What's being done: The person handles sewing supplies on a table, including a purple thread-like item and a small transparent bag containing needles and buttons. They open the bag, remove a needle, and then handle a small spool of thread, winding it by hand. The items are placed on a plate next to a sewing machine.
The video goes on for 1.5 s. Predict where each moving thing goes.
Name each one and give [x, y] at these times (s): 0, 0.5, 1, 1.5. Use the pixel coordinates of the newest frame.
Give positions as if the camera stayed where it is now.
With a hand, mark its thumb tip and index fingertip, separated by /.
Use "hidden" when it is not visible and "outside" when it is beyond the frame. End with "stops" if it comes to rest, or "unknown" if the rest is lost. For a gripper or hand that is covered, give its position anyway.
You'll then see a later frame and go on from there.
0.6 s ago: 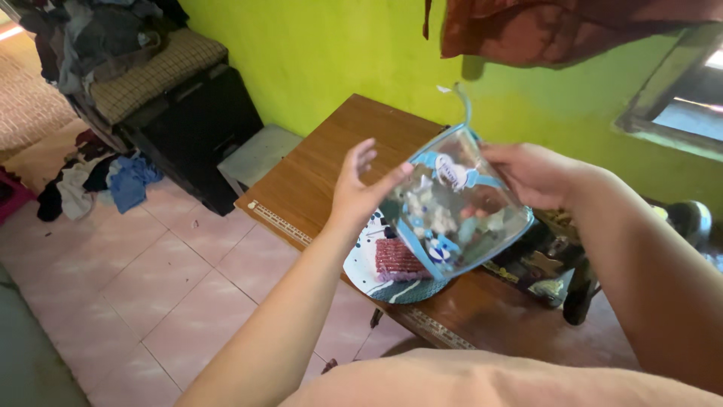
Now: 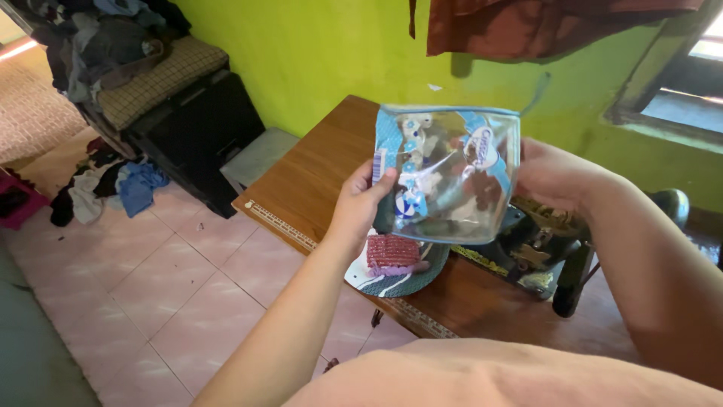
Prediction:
transparent plastic bag with blue trim: [446, 175] [450, 170] [410, 140] [382, 155]
light blue fabric strip: hidden hidden [517, 75] [422, 172]
left hand: [392, 170]/[398, 163] [393, 162]/[396, 151] [358, 165]/[363, 156] [344, 179]/[346, 173]
right hand: [480, 178]/[463, 157] [476, 205]/[472, 185] [562, 67]/[544, 71] [450, 139]/[441, 146]

